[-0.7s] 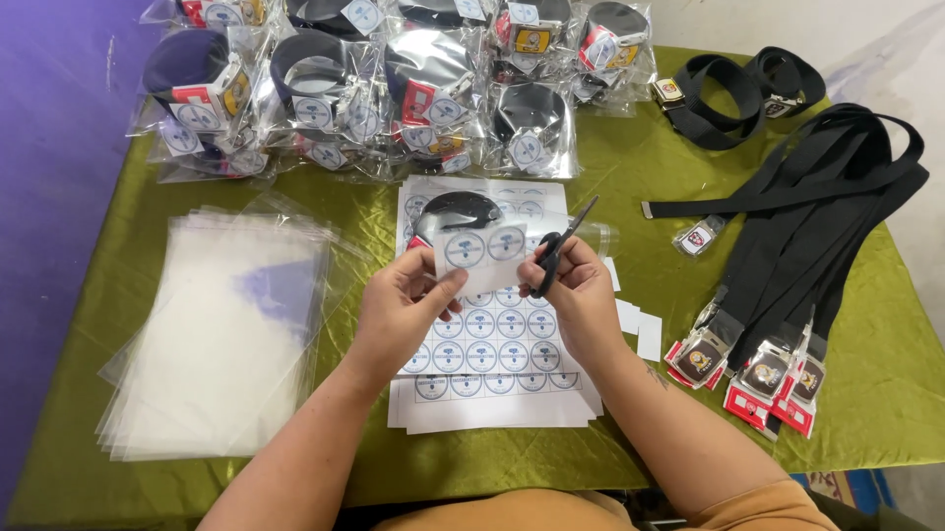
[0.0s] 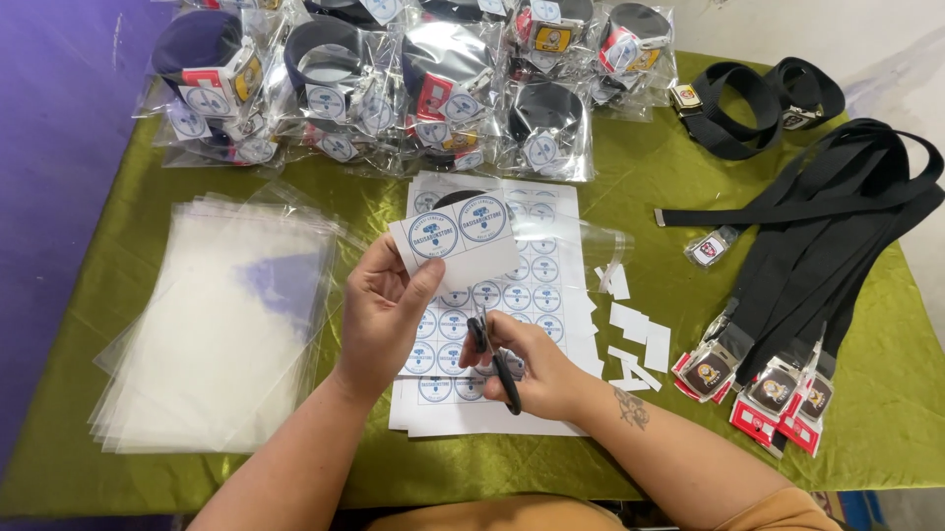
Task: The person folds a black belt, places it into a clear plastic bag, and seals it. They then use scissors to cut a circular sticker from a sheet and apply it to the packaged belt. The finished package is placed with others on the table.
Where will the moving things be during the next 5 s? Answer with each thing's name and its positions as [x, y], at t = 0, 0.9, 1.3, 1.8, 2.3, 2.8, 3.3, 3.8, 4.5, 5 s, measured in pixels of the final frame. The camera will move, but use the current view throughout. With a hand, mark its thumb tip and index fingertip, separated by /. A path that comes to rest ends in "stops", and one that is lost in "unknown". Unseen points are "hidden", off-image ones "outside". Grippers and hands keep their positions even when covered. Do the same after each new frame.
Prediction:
black-handled scissors: [489, 348] [505, 337] [503, 335] [500, 331] [492, 334] [492, 333] [496, 334] [497, 336] [502, 336] [507, 338]
white paper with round blue sticker: [437, 248] [462, 263] [466, 263] [460, 262] [445, 278] [445, 276] [450, 281] [456, 286] [462, 290] [468, 297]
white paper with round blue sticker: [486, 236] [511, 253] [512, 255] [508, 251] [495, 261] [495, 262] [500, 265] [505, 271] [511, 276] [517, 281]
left hand: [439, 260]/[437, 247] [460, 280]/[459, 269] [454, 284]/[452, 275] [452, 279]/[450, 271] [451, 279]/[445, 275] [452, 281]/[446, 276] [456, 285]/[451, 280] [464, 289]/[457, 287] [469, 293]/[463, 287] [476, 299]/[472, 295]
right hand: [478, 399]/[466, 352] [492, 376]/[479, 344] [488, 373]/[484, 346] [481, 358]/[488, 354] [475, 367]/[486, 361] [475, 367]/[484, 363] [478, 364]/[488, 361] [479, 366]/[487, 361] [481, 361]/[489, 360] [485, 362]/[491, 356]

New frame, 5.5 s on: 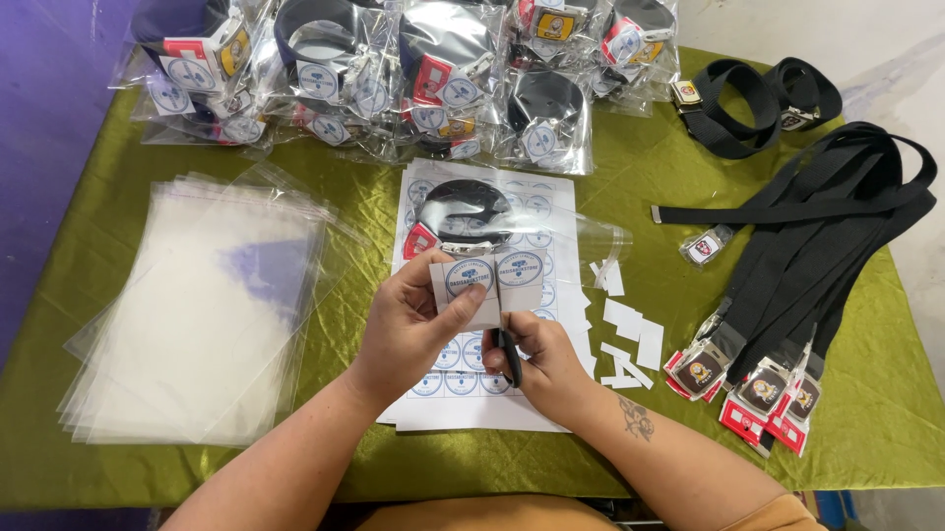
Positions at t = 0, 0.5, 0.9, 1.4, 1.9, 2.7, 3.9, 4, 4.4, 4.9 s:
black-handled scissors: [503, 332] [504, 331] [504, 331] [496, 333] [497, 333] [497, 329] [579, 267] [564, 266] [597, 270] [489, 324]
white paper with round blue sticker: [467, 291] [470, 291] [468, 291] [458, 301] [459, 301] [462, 300] [493, 295] [497, 300] [525, 277] [439, 230]
white paper with round blue sticker: [520, 276] [522, 280] [518, 276] [506, 282] [508, 281] hidden [486, 386] stops
left hand: [476, 294]/[472, 287] [479, 295]/[474, 287] [479, 297]/[471, 287] [466, 281]/[460, 286] [465, 281]/[458, 288] [486, 286]/[473, 284] [472, 278]/[491, 281] [481, 285]/[498, 287] [518, 312]/[507, 295] [425, 248]/[413, 262]
right hand: [480, 354]/[485, 352] [483, 352]/[488, 355] [481, 350]/[486, 352] [475, 359]/[482, 360] [475, 358]/[482, 361] [475, 347]/[481, 355] [541, 271]/[543, 273] [527, 280]/[532, 283] [548, 270]/[561, 270] [474, 355]/[477, 349]

